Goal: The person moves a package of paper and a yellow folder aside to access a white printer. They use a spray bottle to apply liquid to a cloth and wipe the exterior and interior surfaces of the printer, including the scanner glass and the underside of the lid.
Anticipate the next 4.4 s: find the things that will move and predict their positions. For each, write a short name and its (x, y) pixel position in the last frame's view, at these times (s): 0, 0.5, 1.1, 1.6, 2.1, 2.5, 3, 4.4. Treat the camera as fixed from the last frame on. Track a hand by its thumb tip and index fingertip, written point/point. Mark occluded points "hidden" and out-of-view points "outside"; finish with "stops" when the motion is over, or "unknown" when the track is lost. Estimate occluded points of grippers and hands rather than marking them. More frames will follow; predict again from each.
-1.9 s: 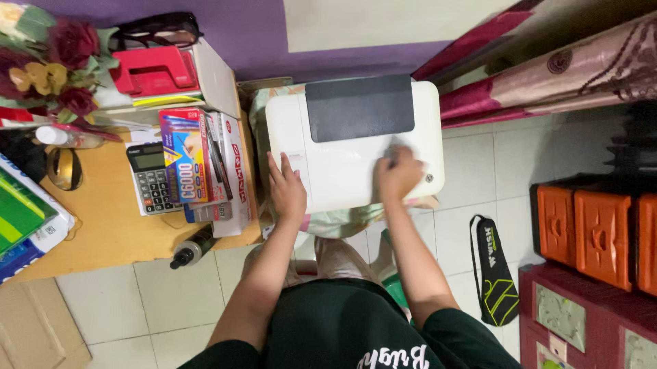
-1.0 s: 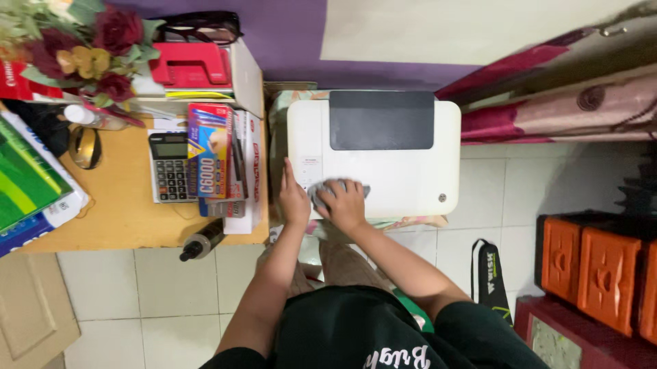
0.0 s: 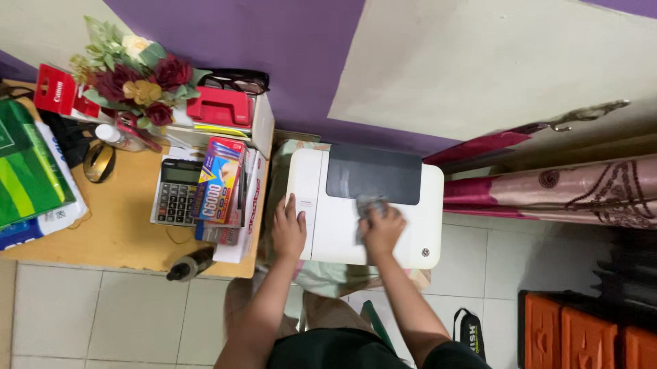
gray cleaning cloth: (370, 210) (341, 197) (430, 203) (342, 174) (371, 162) (334, 133) (427, 156) (438, 183)
left hand: (303, 215)/(293, 198) (305, 215)/(292, 196) (312, 200)/(307, 185) (309, 180)/(305, 164) (308, 167)/(304, 151) (315, 170)/(309, 151) (334, 176)/(330, 161) (402, 219)/(406, 192)
right hand: (365, 224)/(368, 209) (328, 206)/(332, 195) (429, 202)/(443, 195) (335, 193)/(339, 172) (366, 173)/(365, 170) (327, 140)/(333, 131) (427, 156)/(439, 149) (421, 188)/(440, 176)

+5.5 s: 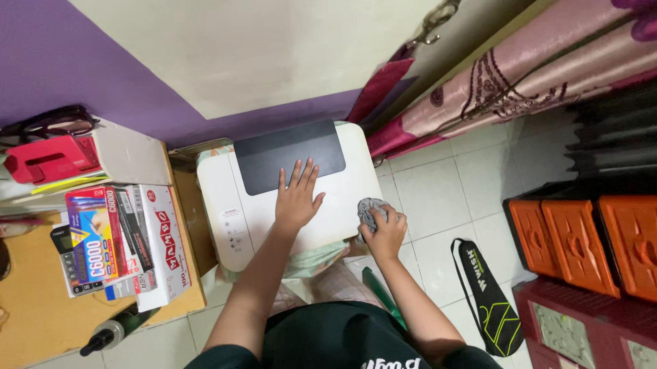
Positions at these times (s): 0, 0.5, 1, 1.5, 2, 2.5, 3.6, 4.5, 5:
gray cleaning cloth: (370, 212) (364, 146) (377, 209) (278, 188) (333, 159) (279, 144) (239, 168) (345, 201) (345, 175)
black printer paper tray cover: (289, 156) (289, 156) (289, 156) (289, 156) (289, 156) (289, 156) (289, 156) (288, 150) (281, 129)
left hand: (324, 196)/(315, 167) (327, 199)/(316, 168) (314, 193)/(306, 171) (246, 204)/(236, 188) (250, 215)/(245, 194) (247, 215)/(239, 192) (242, 218)/(238, 200) (243, 176)/(234, 160) (239, 172)/(218, 139)
right hand: (363, 225)/(370, 211) (361, 147)/(373, 137) (372, 216)/(384, 201) (277, 210)/(270, 191) (329, 170)/(338, 152) (285, 160)/(281, 139) (241, 174)/(235, 157) (338, 212)/(350, 194) (339, 182)/(350, 165)

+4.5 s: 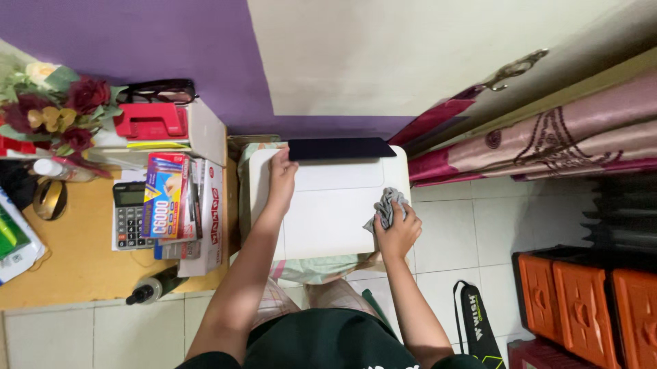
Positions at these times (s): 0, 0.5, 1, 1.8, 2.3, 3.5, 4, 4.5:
gray cleaning cloth: (386, 207) (390, 183) (288, 161) (349, 157) (290, 153) (380, 176) (342, 150) (313, 157)
black printer paper tray cover: (340, 149) (342, 128) (339, 132) (336, 119) stops
left hand: (295, 164)/(288, 148) (295, 160)/(284, 125) (269, 189)/(269, 167) (276, 192)/(281, 173) (276, 190)/(282, 173) (288, 167)/(298, 152) (291, 185)/(295, 169) (292, 188)/(296, 171)
right hand: (377, 216)/(393, 201) (383, 188)/(397, 174) (285, 177)/(286, 160) (349, 158)/(365, 122) (292, 166)/(287, 148) (380, 182)/(388, 167) (339, 160)/(344, 144) (311, 158)/(315, 148)

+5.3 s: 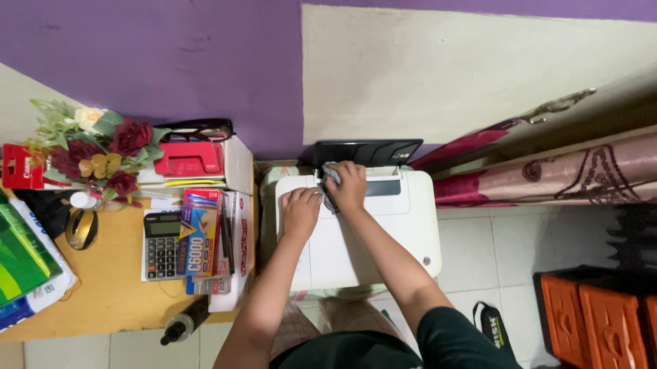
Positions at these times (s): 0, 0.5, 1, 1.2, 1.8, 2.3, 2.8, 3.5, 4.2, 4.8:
gray cleaning cloth: (330, 180) (326, 166) (321, 162) (328, 166) (341, 162) (347, 152) (387, 153) (368, 161) (399, 149) (417, 150)
left hand: (320, 202)/(320, 196) (325, 192)/(312, 170) (320, 191)/(313, 175) (321, 191)/(315, 176) stops
right hand: (328, 178)/(330, 166) (331, 173)/(323, 163) (325, 169)/(315, 159) (332, 174)/(321, 166) (347, 170)/(338, 162) (352, 161)/(344, 143) (394, 162)/(397, 142) (373, 172)/(371, 157) (401, 160)/(409, 144) (416, 158)/(431, 145)

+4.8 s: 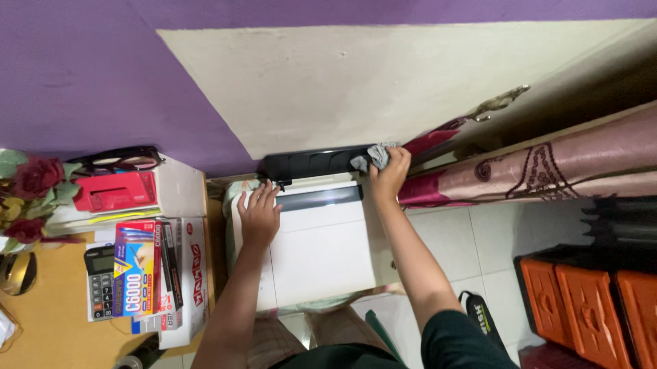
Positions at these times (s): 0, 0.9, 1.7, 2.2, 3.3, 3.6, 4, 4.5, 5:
gray cleaning cloth: (375, 157) (355, 172) (331, 178) (302, 185) (314, 252) (264, 229) (254, 261) (231, 193) (334, 252)
left hand: (280, 206)/(276, 188) (280, 207)/(275, 195) (280, 207)/(271, 197) (280, 207)/(271, 197) (262, 257)/(255, 240) (257, 274)/(242, 257) (243, 282)/(238, 268) (248, 288)/(242, 272) (246, 295)/(247, 274)
right hand: (375, 164)/(388, 150) (344, 181)/(344, 180) (323, 195)/(321, 180) (296, 199)/(295, 185) (312, 263)/(321, 239) (265, 237)/(262, 222) (256, 274)/(251, 263) (232, 199)/(231, 187) (335, 262)/(334, 248)

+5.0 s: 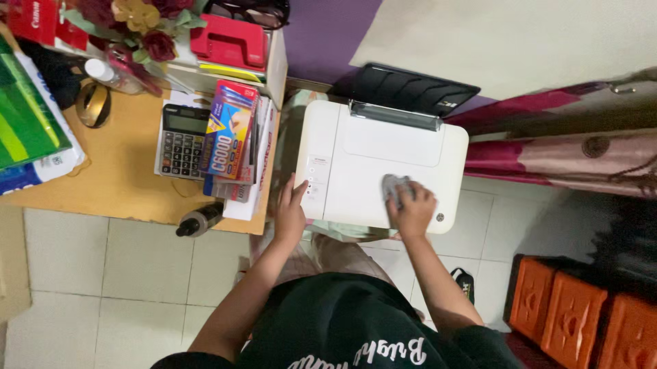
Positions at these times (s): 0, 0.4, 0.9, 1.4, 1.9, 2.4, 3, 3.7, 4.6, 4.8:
gray cleaning cloth: (395, 190) (368, 178) (455, 208) (365, 136) (458, 149) (467, 166) (459, 225) (456, 247) (499, 208) (503, 204)
white scanner lid: (394, 172) (394, 172) (394, 172) (394, 172) (394, 172) (394, 172) (394, 172) (394, 172) (447, 101) (451, 89)
left hand: (297, 201)/(305, 182) (304, 194)/(307, 174) (343, 191)/(345, 167) (348, 166)/(355, 152) (399, 180)/(405, 156) (401, 184)/(408, 160) (340, 235)/(369, 214) (333, 234)/(361, 220) (392, 68)/(389, 58) (388, 62)/(384, 44)
right hand: (392, 200)/(397, 186) (359, 194)/(373, 174) (445, 213)/(460, 205) (359, 152)/(358, 139) (446, 162)/(452, 151) (451, 177)/(466, 165) (455, 223)/(472, 221) (468, 242)/(469, 237) (516, 207)/(517, 197) (517, 204)/(517, 193)

